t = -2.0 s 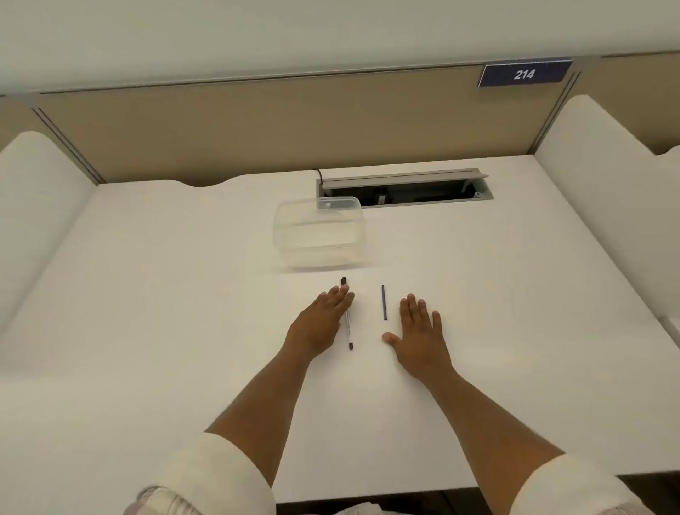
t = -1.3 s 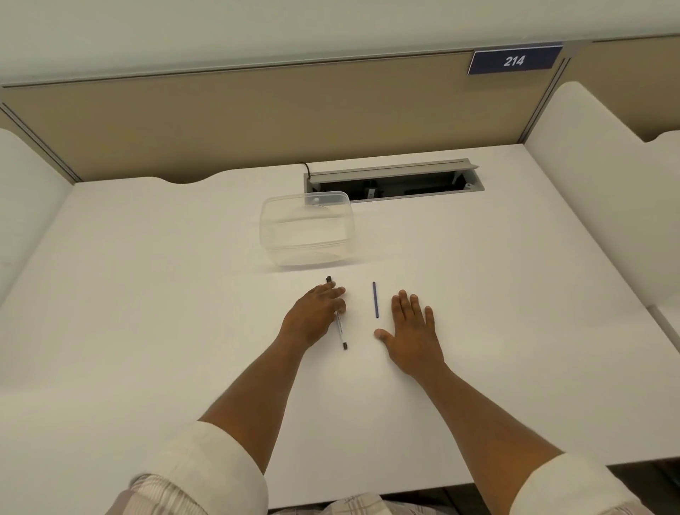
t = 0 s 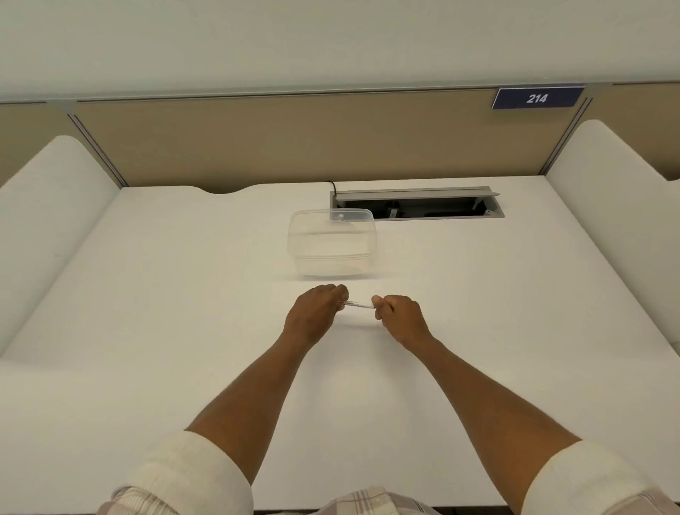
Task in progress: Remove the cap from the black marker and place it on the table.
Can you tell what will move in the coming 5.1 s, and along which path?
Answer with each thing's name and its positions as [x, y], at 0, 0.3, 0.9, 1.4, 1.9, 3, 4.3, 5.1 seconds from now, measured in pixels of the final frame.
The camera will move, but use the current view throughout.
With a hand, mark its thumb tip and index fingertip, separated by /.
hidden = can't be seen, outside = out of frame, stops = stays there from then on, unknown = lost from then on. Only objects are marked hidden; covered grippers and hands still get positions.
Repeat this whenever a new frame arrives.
white marker body with black tip: [351, 304] [347, 305] [347, 291] [345, 291] [343, 290] [336, 287] stops
left hand: [336, 304]/[340, 303] [332, 304]/[338, 302] [334, 293]/[339, 293] [331, 292]/[337, 295] [330, 290]/[334, 291] [319, 287]/[326, 289] stops
right hand: [376, 297]/[380, 322] [373, 296]/[374, 320] [370, 281]/[378, 300] [369, 276]/[372, 301] [367, 280]/[371, 301] [362, 283]/[364, 299] stops

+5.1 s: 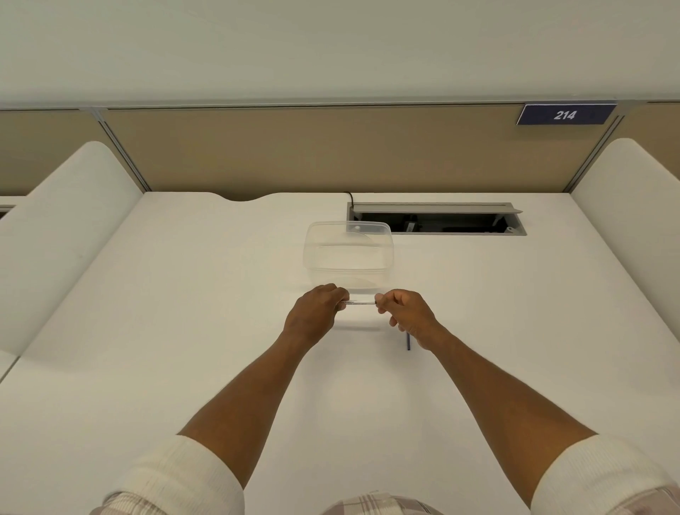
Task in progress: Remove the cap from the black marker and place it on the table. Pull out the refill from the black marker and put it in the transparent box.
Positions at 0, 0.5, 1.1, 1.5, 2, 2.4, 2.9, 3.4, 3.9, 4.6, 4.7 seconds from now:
white marker body with black tip: [352, 303] [352, 302] [352, 304] [353, 304] [353, 300] [354, 296] [332, 298] [323, 306] [318, 312] stops
short black marker cap: hidden hidden hidden hidden hidden [380, 291] [379, 296] [374, 320] [377, 323] [375, 325] hidden
left hand: [338, 300]/[343, 301] [339, 301]/[344, 300] [339, 303]/[343, 303] [339, 304]/[344, 304] [339, 297]/[345, 301] [332, 297]/[343, 302] [319, 301]/[324, 304] [312, 308]/[314, 312] [309, 313]/[310, 316] [306, 317]/[306, 318] [307, 317]/[306, 319]
right hand: [377, 297]/[379, 310] [379, 293]/[382, 314] [377, 303]/[380, 312] [374, 298]/[378, 315] [379, 294]/[380, 307] [392, 288]/[389, 296] [393, 301]/[384, 301] [385, 325]/[383, 328] [379, 330]/[383, 333] [372, 332]/[380, 329] [369, 326]/[374, 321]

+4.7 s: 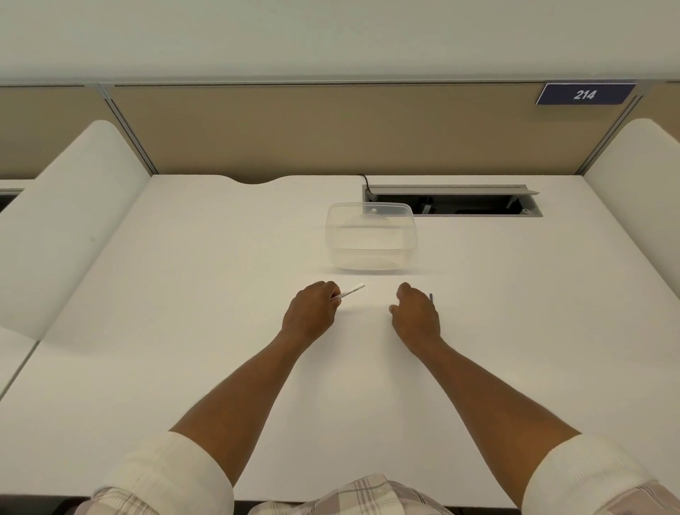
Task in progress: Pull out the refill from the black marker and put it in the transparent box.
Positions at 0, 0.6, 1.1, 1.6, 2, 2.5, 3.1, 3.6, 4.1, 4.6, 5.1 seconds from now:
white marker body with black tip: [343, 294] [369, 301] [379, 291] [386, 269] [380, 267] [379, 268] [378, 269] [376, 271] [379, 266] [380, 265] [384, 281]
left hand: [335, 297]/[334, 299] [365, 298]/[356, 308] [349, 319]/[344, 295] [355, 320]/[343, 288] [355, 320]/[342, 288] [355, 320]/[342, 289] [355, 320]/[341, 288] [359, 318]/[354, 291] [369, 318]/[370, 316] [362, 313]/[363, 314] [355, 320]/[360, 322]
right hand: [396, 305]/[401, 300] [377, 297]/[373, 287] [375, 306]/[368, 307] [379, 309]/[378, 312] [376, 306]/[374, 307] [378, 306]/[376, 306] [379, 305]/[378, 306] [379, 309]/[378, 310] [374, 306]/[375, 305] [375, 291]/[376, 294] [378, 288]/[378, 289]

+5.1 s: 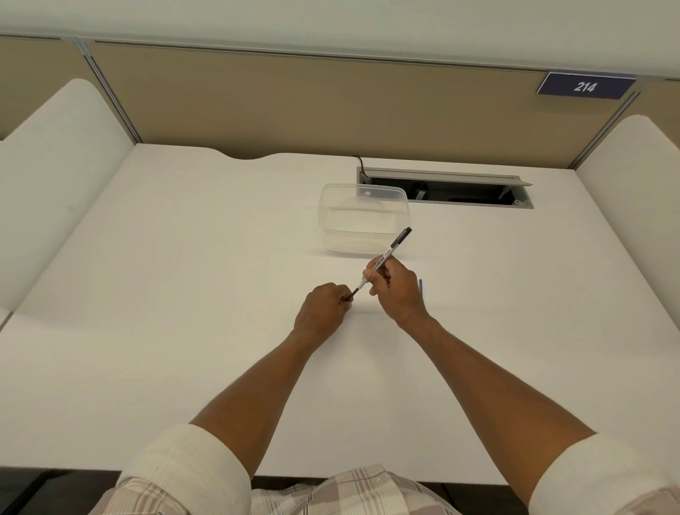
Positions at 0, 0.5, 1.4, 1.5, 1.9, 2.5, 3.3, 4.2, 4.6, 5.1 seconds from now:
white marker body with black tip: [384, 258] [386, 257] [380, 291] [377, 298] [371, 303] stops
black refill: [351, 294] [348, 296] [340, 291] [339, 291] [338, 294] [342, 299] [344, 279] [355, 211] [349, 215] [347, 218]
left hand: [344, 303]/[349, 305] [335, 308]/[340, 309] [335, 306]/[333, 299] [334, 306]/[333, 299] [330, 307]/[329, 305] [324, 304]/[328, 306] [323, 298]/[315, 272] stops
right hand: [369, 271]/[370, 273] [372, 266]/[370, 271] [372, 307]/[380, 309] [372, 312]/[380, 312] [368, 317]/[377, 315] [362, 307]/[368, 291] [362, 285]/[359, 286] [370, 214]/[369, 217] [365, 221]/[361, 223] [363, 226]/[360, 224]

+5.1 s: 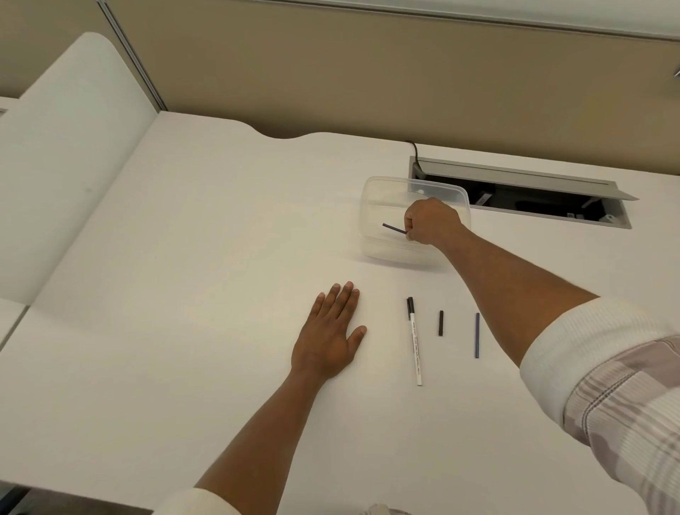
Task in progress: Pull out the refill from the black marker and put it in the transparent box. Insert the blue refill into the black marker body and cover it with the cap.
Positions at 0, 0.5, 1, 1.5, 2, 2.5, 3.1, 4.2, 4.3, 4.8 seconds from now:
white marker body with black tip: [414, 341] [414, 341] [414, 341] [414, 341] [414, 341] [414, 341] [414, 341] [415, 367] [415, 366] [423, 331]
black refill: [395, 228] [399, 231] [400, 235] [406, 238] stops
left hand: [360, 323]/[353, 288] [360, 323]/[352, 288] [359, 323]/[351, 289] [359, 325]/[351, 290] [364, 340]/[350, 302] [365, 351]/[351, 313] [380, 354]/[383, 320] [403, 352]/[409, 354] [401, 351]/[408, 354] [406, 321]/[407, 321]
right hand: [413, 238]/[410, 235] [419, 238]/[416, 231] [419, 236]/[419, 229] [443, 191]/[436, 195] [458, 262]/[451, 257] [444, 355]/[437, 346] [444, 379]/[436, 371] [444, 375]/[435, 365] [443, 374]/[435, 364] [479, 338]/[482, 331]

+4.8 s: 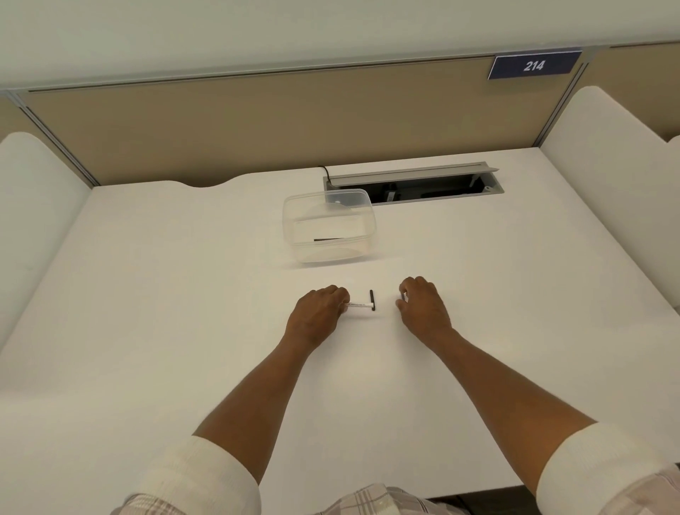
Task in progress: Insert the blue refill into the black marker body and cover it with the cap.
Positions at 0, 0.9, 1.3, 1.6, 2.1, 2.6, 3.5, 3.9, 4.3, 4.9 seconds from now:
white marker body with black tip: [351, 305] [343, 292] [340, 289] [340, 291] [340, 298] [339, 298] [330, 298] [331, 298] [321, 291] [320, 289]
blue refill: [404, 296] [398, 290] [382, 280] [368, 286] [367, 295] [370, 296] [358, 292] [353, 293] hidden hidden
left hand: [339, 303]/[341, 303] [333, 293]/[333, 291] [328, 292]/[337, 286] [327, 294]/[335, 290] [325, 301]/[335, 297] [324, 301]/[333, 297] [316, 302]/[324, 300] [319, 303]/[324, 300] [312, 298]/[314, 293] [312, 297]/[314, 292]
right hand: [402, 302]/[404, 295] [409, 293]/[408, 291] [391, 282]/[384, 282] [379, 286]/[368, 288] [373, 295]/[362, 298] [372, 303]/[359, 292] [375, 290]/[368, 289] [367, 295]/[360, 293] [385, 300]/[377, 301] [372, 306]/[380, 305]

